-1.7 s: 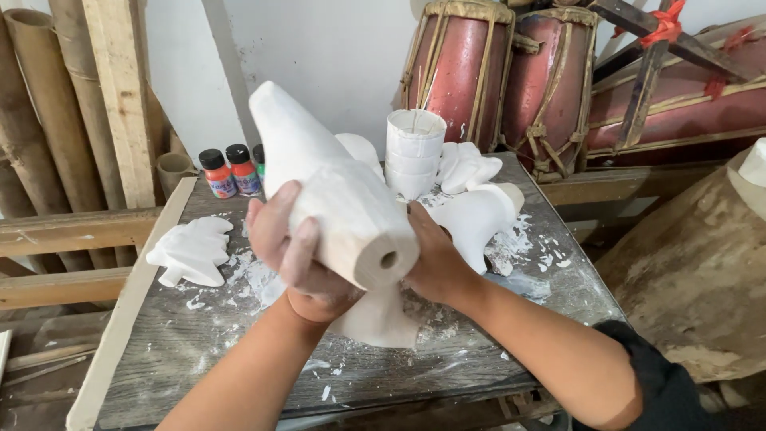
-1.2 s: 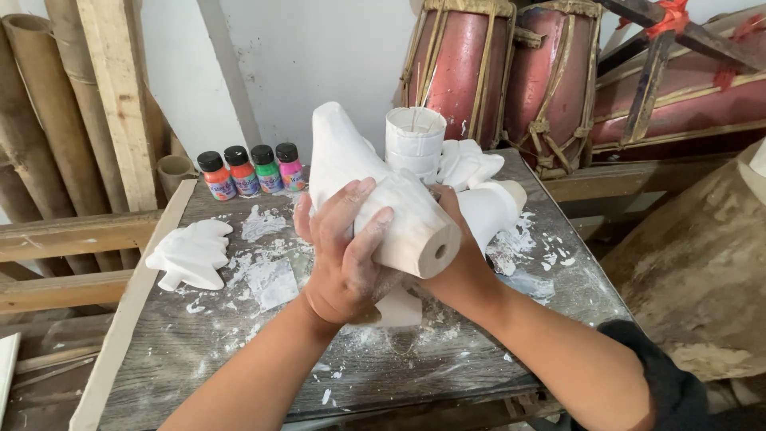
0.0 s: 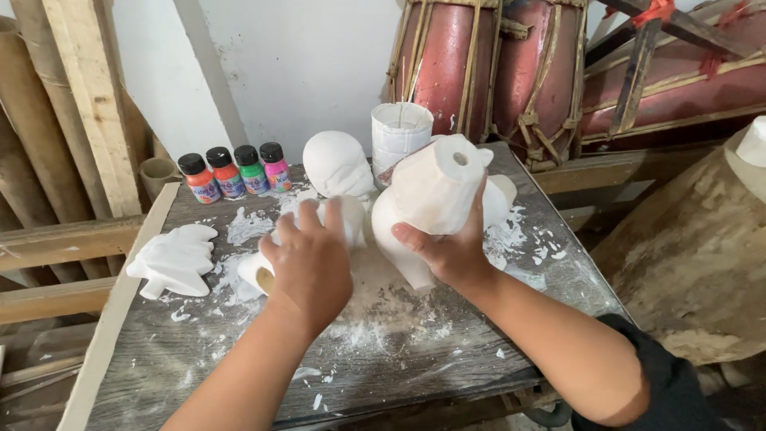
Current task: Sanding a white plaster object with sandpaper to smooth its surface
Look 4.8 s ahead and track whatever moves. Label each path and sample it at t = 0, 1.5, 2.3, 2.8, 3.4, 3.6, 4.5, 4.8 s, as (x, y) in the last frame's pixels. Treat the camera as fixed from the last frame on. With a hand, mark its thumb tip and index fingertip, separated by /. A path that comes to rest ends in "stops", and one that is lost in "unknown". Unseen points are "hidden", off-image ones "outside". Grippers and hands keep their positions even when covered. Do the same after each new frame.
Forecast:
white plaster torso with a small hole in its base: (429, 204) (379, 221) (383, 223) (395, 246) (398, 252) (397, 257) (394, 263) (395, 255)
piece of brown sandpaper: (413, 156) (407, 164) (413, 181) (418, 179) (414, 188) (407, 206) (359, 218) (373, 201)
left hand: (339, 258)/(331, 212) (416, 237)/(359, 177) (417, 236)/(358, 168) (419, 268)/(382, 177) (436, 282)/(392, 197) (431, 279)/(392, 198) (425, 271)/(393, 212) (425, 266)/(386, 192)
right hand: (397, 228)/(452, 152) (376, 268)/(394, 171) (414, 193)/(420, 188) (431, 193)/(422, 186) (428, 212)/(405, 224) (412, 258)/(397, 257) (369, 227)/(366, 238) (383, 207)/(370, 209)

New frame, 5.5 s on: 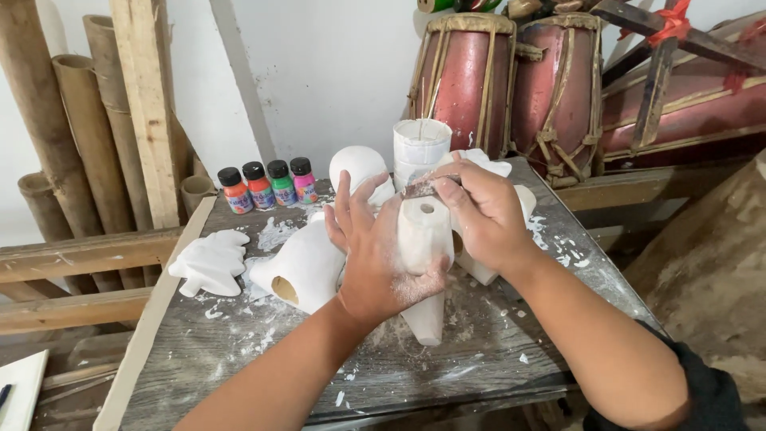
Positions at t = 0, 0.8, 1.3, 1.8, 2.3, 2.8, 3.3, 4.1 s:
white plaster torso with a small hole in its base: (424, 249) (421, 246) (420, 248) (416, 257) (412, 257) (411, 255) (418, 244) (412, 236)
piece of brown sandpaper: (429, 183) (430, 172) (422, 175) (416, 195) (413, 203) (414, 200) (465, 180) (441, 180)
left hand: (446, 263)/(414, 204) (445, 258)/(411, 198) (446, 261)/(413, 204) (456, 279)/(406, 205) (441, 264)/(412, 203) (445, 271)/(408, 203) (441, 258)/(406, 199) (448, 249)/(390, 180)
right hand: (442, 181)/(427, 186) (440, 186)/(417, 196) (436, 197)/(416, 207) (430, 220)/(410, 233) (432, 225)/(420, 234) (425, 229)/(411, 234) (491, 170)/(478, 170) (452, 171)/(440, 170)

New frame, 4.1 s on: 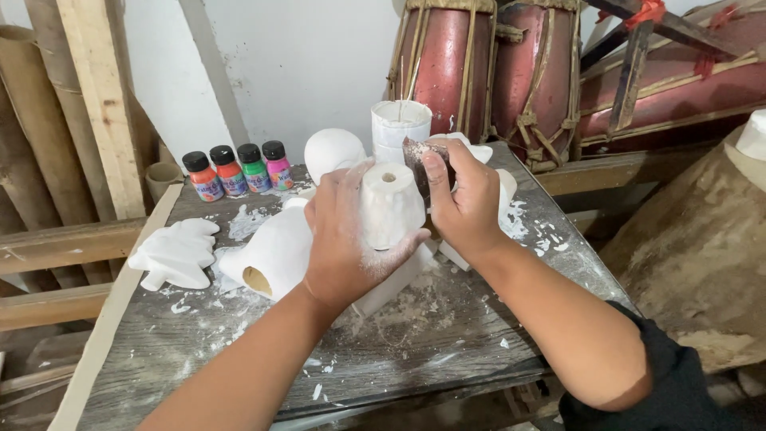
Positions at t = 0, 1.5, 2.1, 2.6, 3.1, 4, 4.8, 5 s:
piece of brown sandpaper: (421, 162) (395, 184) (398, 194) (402, 193) (429, 178) (418, 158) (426, 166) (408, 178)
left hand: (429, 234)/(368, 162) (414, 232)/(377, 168) (412, 228)/(377, 166) (407, 226)/(379, 170) (418, 230)/(378, 170) (422, 232)/(383, 170) (428, 236)/(382, 167) (432, 228)/(390, 170)
right hand: (432, 152)/(420, 151) (405, 239)/(390, 198) (391, 219)/(389, 178) (393, 218)/(407, 174) (424, 185)/(425, 172) (413, 181)/(412, 162) (410, 187)/(416, 166) (403, 191)/(409, 187)

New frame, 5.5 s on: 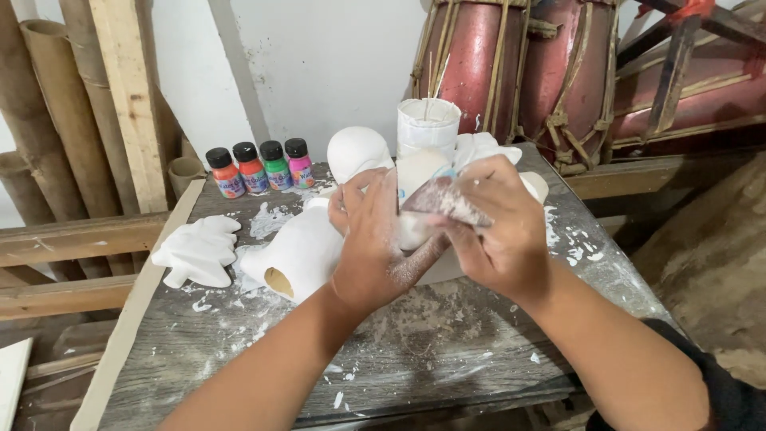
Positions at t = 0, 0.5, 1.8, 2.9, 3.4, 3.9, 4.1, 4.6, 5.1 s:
white plaster torso with a small hole in its base: (414, 231) (426, 220) (436, 223) (429, 217) (428, 216) (425, 209) (422, 210) (431, 215) (432, 213)
piece of brown sandpaper: (438, 192) (467, 163) (470, 163) (467, 153) (477, 176) (453, 183) (455, 182) (490, 177) (474, 160)
left hand: (453, 240)/(409, 171) (459, 239)/(416, 168) (463, 250)/(424, 176) (453, 240)/(401, 162) (402, 204)/(408, 160) (427, 220)/(403, 157) (445, 227)/(406, 155) (446, 232)/(421, 170) (439, 226)/(422, 169)
right hand: (431, 218)/(432, 221) (453, 172)/(451, 173) (455, 167)/(454, 181) (470, 158)/(477, 194) (466, 191)/(475, 175) (414, 241)/(437, 140) (456, 224)/(441, 133) (510, 189)/(485, 138) (479, 150)/(458, 119)

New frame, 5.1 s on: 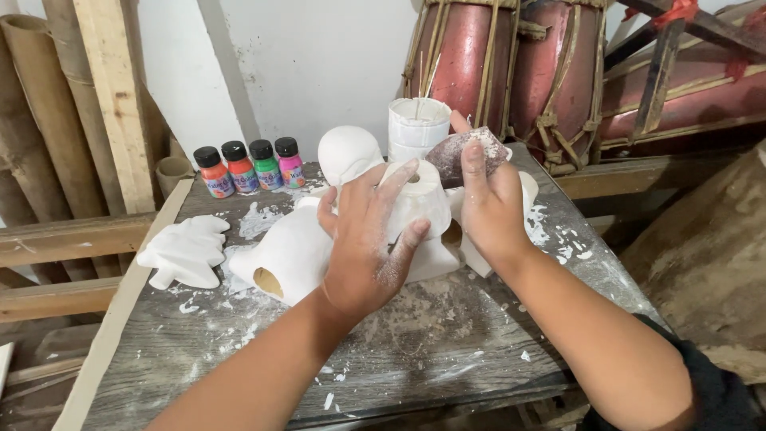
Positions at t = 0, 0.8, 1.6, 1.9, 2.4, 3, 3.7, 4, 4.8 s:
piece of brown sandpaper: (463, 157) (469, 169) (466, 169) (456, 182) (461, 167) (468, 173) (463, 171) (474, 178) (458, 153)
left hand: (428, 224)/(411, 166) (431, 232)/(422, 171) (448, 235)/(415, 187) (444, 233)/(413, 190) (435, 224)/(413, 184) (433, 222)/(411, 183) (435, 223)/(413, 186) (434, 218)/(414, 181) (437, 229)/(414, 190)
right hand: (469, 147)/(448, 116) (456, 160)/(432, 132) (452, 174)/(444, 149) (447, 189)/(426, 162) (447, 158)/(412, 158) (460, 166)/(419, 156) (450, 166)/(418, 158) (466, 167)/(429, 151) (455, 174)/(456, 137)

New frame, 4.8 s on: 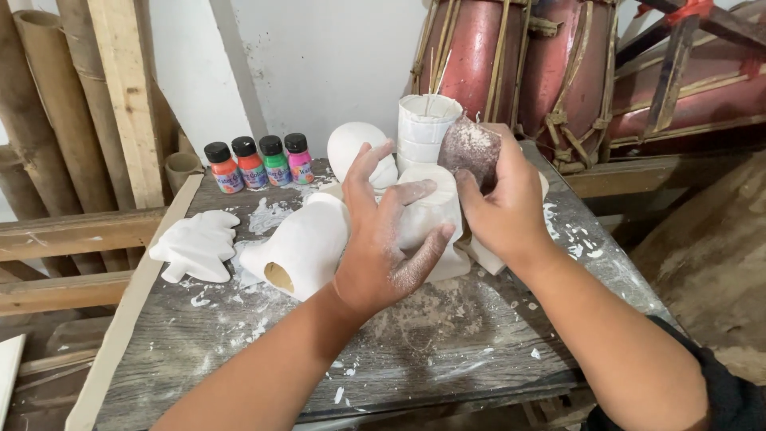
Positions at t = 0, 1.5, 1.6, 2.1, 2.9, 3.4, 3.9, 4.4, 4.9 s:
piece of brown sandpaper: (470, 151) (458, 158) (455, 160) (455, 161) (455, 156) (466, 148) (479, 151) (457, 161) (462, 168)
right hand: (467, 172)/(468, 135) (468, 175)/(457, 147) (465, 179)/(453, 156) (461, 179)/(450, 152) (459, 169)/(445, 144) (448, 164)/(440, 147) (477, 151)/(462, 145) (464, 163)/(442, 178) (468, 166)/(438, 182)

